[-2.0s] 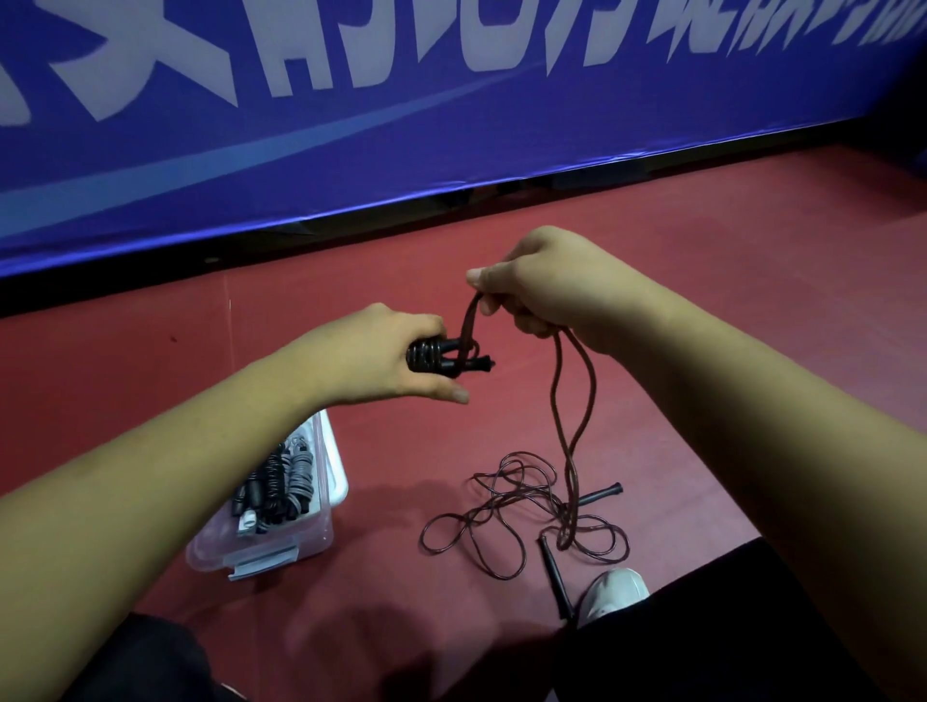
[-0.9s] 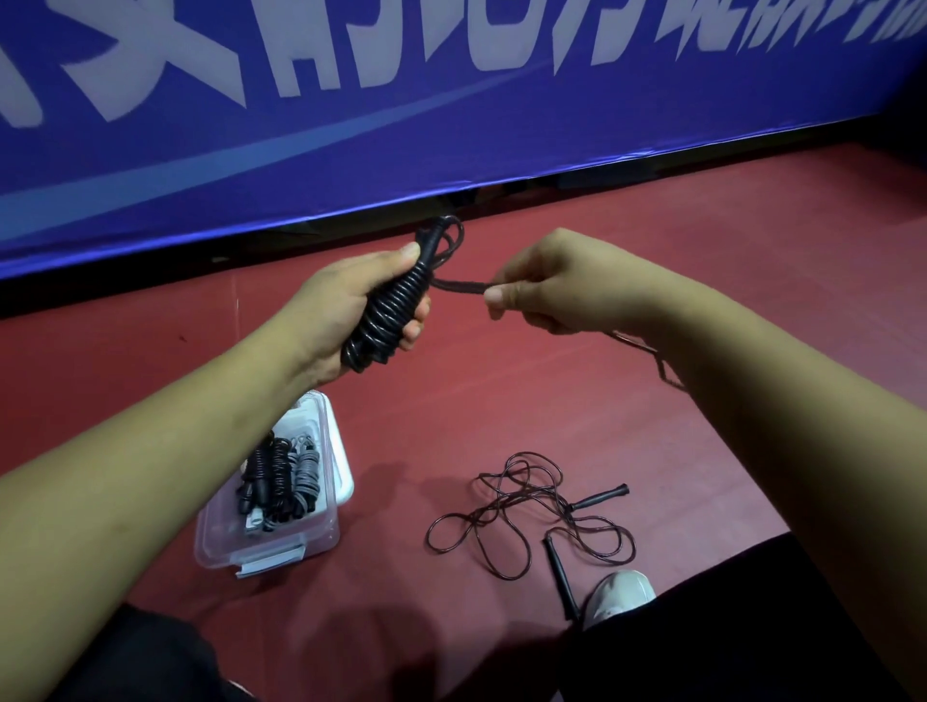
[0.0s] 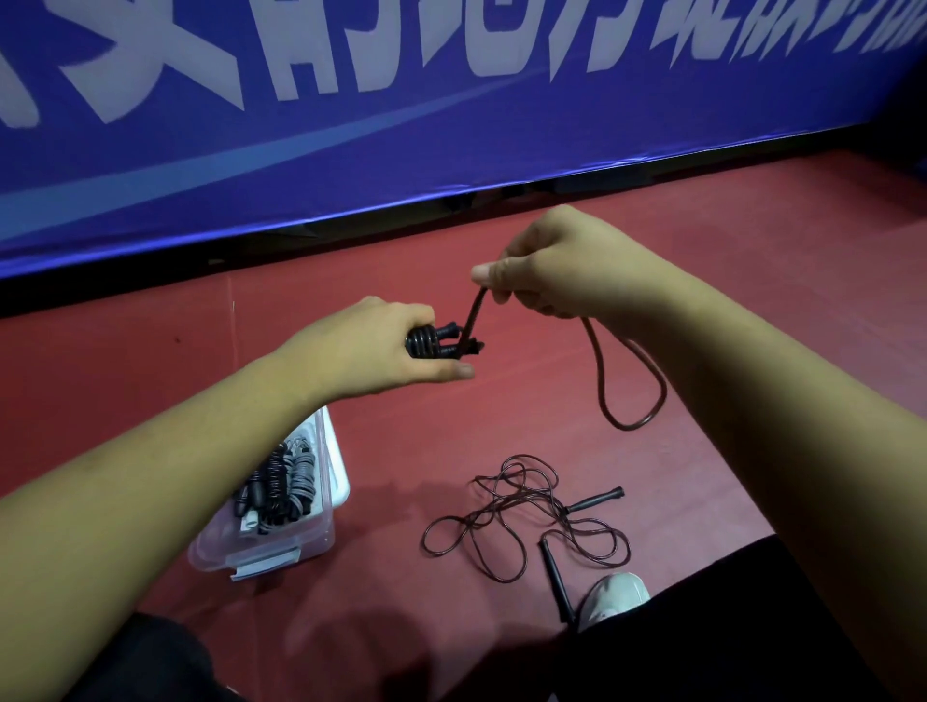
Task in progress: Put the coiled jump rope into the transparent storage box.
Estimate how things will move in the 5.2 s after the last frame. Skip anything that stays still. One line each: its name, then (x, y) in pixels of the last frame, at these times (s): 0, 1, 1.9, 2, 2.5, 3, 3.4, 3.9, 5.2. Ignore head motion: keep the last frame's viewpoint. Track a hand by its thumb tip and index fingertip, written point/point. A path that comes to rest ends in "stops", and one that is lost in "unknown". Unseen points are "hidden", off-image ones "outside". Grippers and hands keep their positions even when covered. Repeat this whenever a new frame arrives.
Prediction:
black coiled jump rope: (426, 342) (422, 351) (414, 309) (418, 320) (443, 379) (449, 353) (422, 332) (417, 297) (427, 346)
left hand: (472, 370)/(415, 355) (456, 298)/(473, 282) (446, 315)/(425, 305) (451, 329)/(432, 317) (486, 410)/(438, 397) (489, 366)/(458, 352) (467, 290)/(467, 285) (464, 290)/(448, 283) (458, 272)/(461, 259)
right hand: (473, 269)/(507, 303) (489, 289)/(495, 327) (471, 310)/(500, 321) (486, 317)/(495, 322) (467, 337)/(475, 325) (473, 320)/(488, 347) (488, 316)/(480, 344) (488, 296)/(503, 312) (475, 283)/(515, 283)

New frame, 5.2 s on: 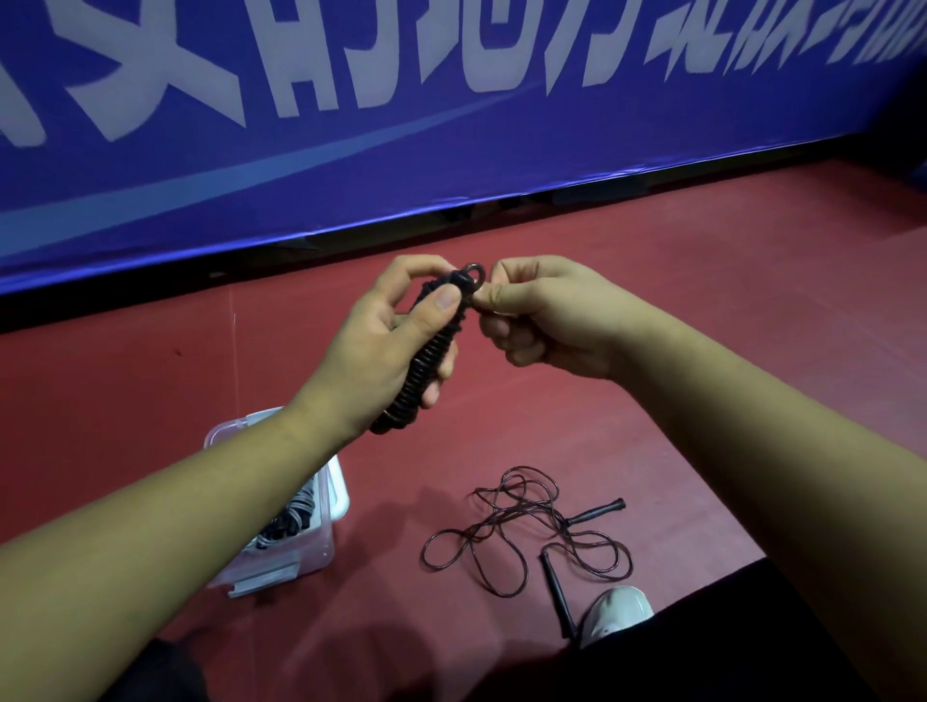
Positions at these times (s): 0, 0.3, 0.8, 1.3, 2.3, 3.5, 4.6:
black coiled jump rope: (422, 362) (417, 348) (417, 354) (405, 347) (383, 331) (417, 345) (401, 354)
left hand: (451, 289)/(454, 277) (434, 262)/(439, 274) (435, 272)/(453, 262) (424, 258)/(444, 271) (402, 235)/(430, 248) (462, 294)/(478, 265) (426, 276)/(430, 287)
right hand: (470, 299)/(509, 299) (481, 291)/(492, 310) (488, 315)/(509, 345) (476, 298)/(459, 295) (474, 244)/(454, 234) (481, 295)/(489, 295) (448, 289)/(458, 290)

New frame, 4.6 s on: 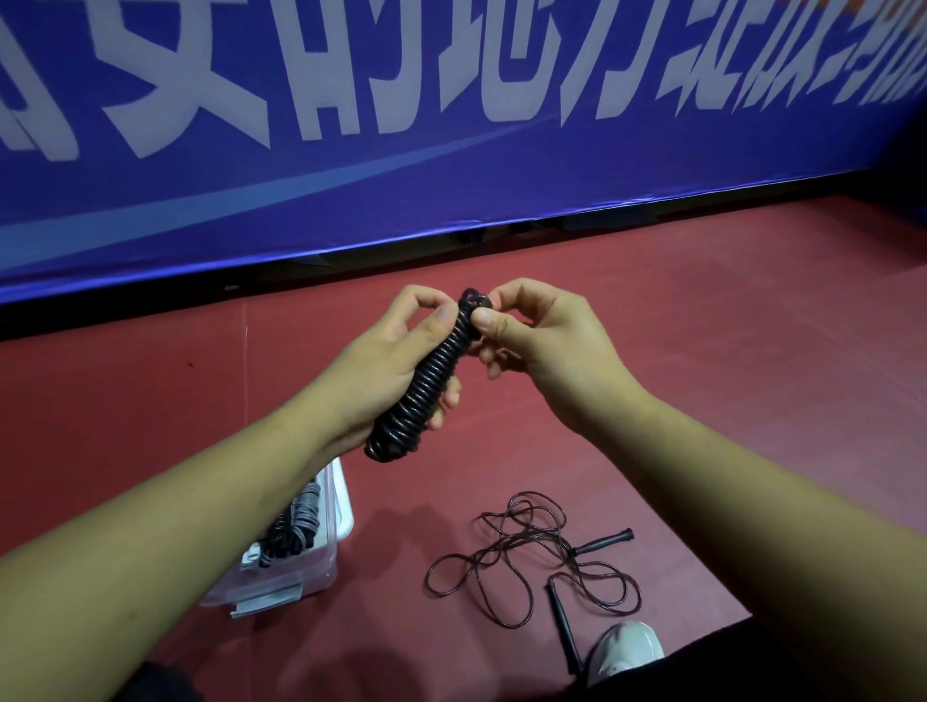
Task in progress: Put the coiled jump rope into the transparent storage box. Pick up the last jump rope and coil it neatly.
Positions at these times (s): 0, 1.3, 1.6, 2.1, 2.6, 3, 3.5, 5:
black coiled jump rope: (426, 381) (269, 485) (282, 500) (316, 500) stops
dark jump rope with black handles: (533, 559) (533, 559) (533, 559) (533, 559) (533, 559) (536, 560) (506, 532) (417, 467)
left hand: (456, 307)/(456, 316) (263, 528)/(259, 476) (282, 546)/(262, 501) (287, 488)/(274, 486) (423, 503)/(412, 501) (430, 562)/(421, 548) (441, 475)/(437, 476) (442, 354)/(410, 380)
right hand: (474, 318)/(485, 320) (265, 460)/(279, 438) (287, 482)/(287, 460) (340, 432)/(343, 416) (481, 496)/(487, 468) (474, 552)/(476, 524) (461, 525)/(466, 506) (554, 236)/(557, 273)

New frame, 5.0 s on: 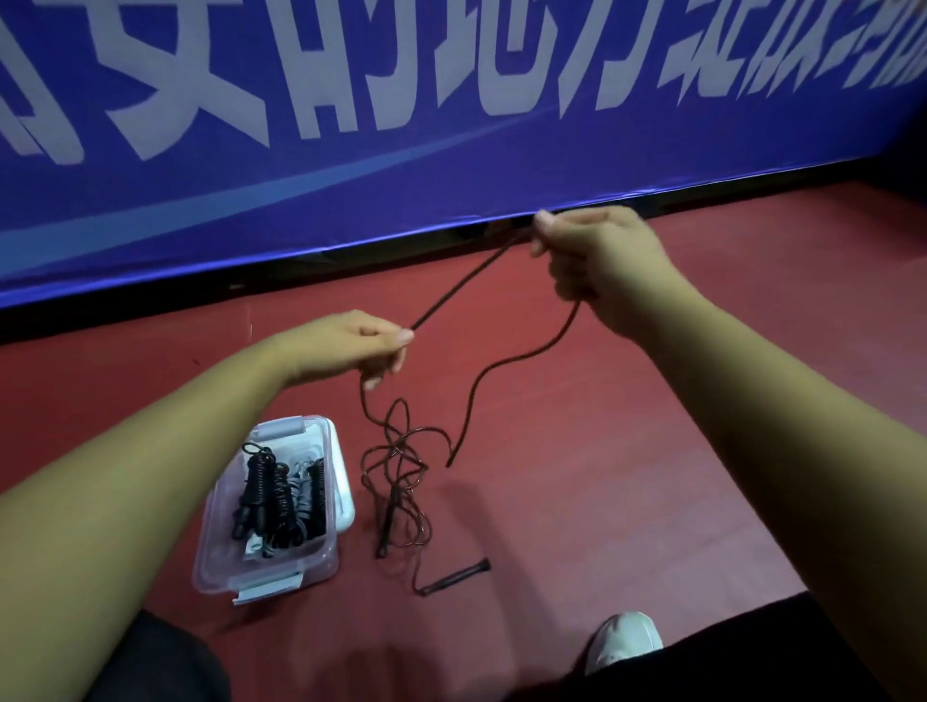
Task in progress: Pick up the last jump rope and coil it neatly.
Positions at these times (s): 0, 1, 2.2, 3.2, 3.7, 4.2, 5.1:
dark jump rope with black handles: (407, 456) (435, 466) (437, 498) (454, 518) (445, 506) (447, 498) (451, 531)
left hand: (427, 343)/(397, 369) (447, 343)/(433, 382) (441, 327)/(458, 360) (455, 339)/(453, 375) (439, 362)/(430, 388) (426, 384)/(417, 414) (444, 352)/(446, 378)
right hand: (534, 223)/(537, 260) (472, 361)/(467, 339) (483, 282)/(495, 309) (530, 271)/(526, 258) (556, 259)/(551, 266) (572, 221)/(563, 245) (504, 294)/(509, 265)

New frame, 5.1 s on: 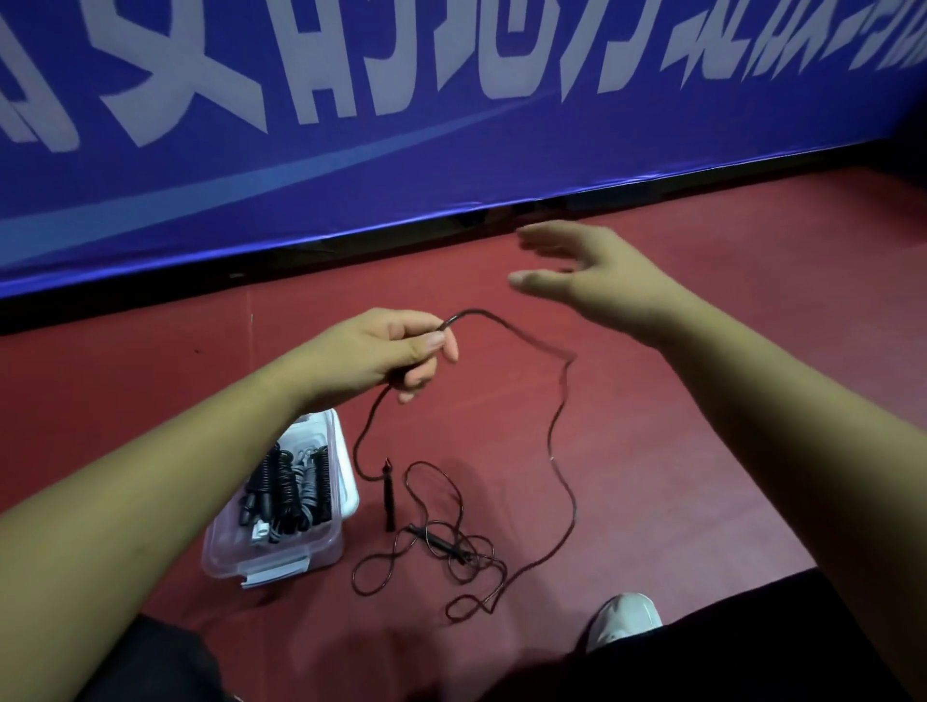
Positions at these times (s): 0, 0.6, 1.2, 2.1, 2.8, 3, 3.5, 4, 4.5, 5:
dark jump rope with black handles: (458, 514) (471, 514) (463, 496) (486, 494) (470, 503) (471, 505) (450, 508) (461, 508) (464, 466) (453, 464)
left hand: (449, 338)/(451, 363) (438, 333)/(422, 371) (414, 392)/(385, 384) (429, 294)/(446, 303) (402, 303)/(392, 300) (301, 296)/(295, 292) (432, 324)/(451, 334) (305, 289)/(307, 299) (401, 314)/(413, 330) (359, 296)/(357, 305)
right hand: (509, 279)/(513, 251) (512, 286)/(511, 268) (555, 226)/(550, 254) (512, 321)/(508, 348) (509, 380)/(536, 389) (573, 375)/(581, 388) (434, 342)/(447, 367) (557, 381)/(557, 394) (474, 362)/(480, 379) (531, 389)/(546, 398)

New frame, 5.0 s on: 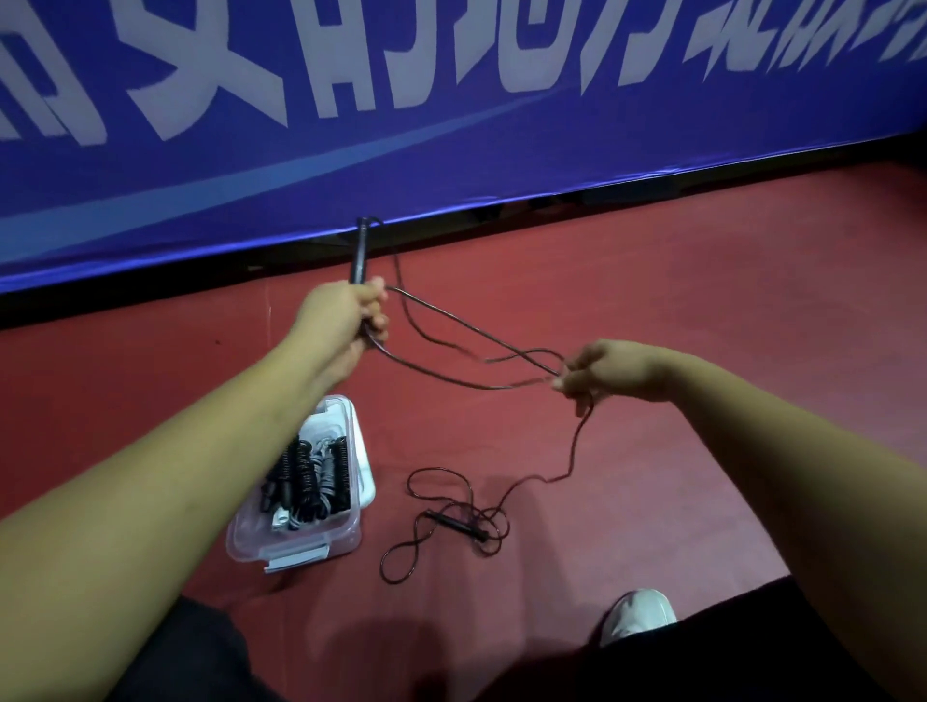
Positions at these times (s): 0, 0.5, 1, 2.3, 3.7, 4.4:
dark jump rope with black handles: (475, 456) (485, 471) (503, 445) (490, 440) (483, 446) (456, 446)
left hand: (384, 289)/(383, 298) (398, 294)/(402, 297) (394, 294)/(390, 304) (354, 279)/(350, 285) (457, 306)/(467, 325) (399, 283)/(404, 285)
right hand: (552, 384)/(568, 392) (493, 342)/(495, 360) (547, 368)/(556, 380) (524, 375)/(531, 392) (465, 319)/(478, 343) (493, 339)/(509, 358)

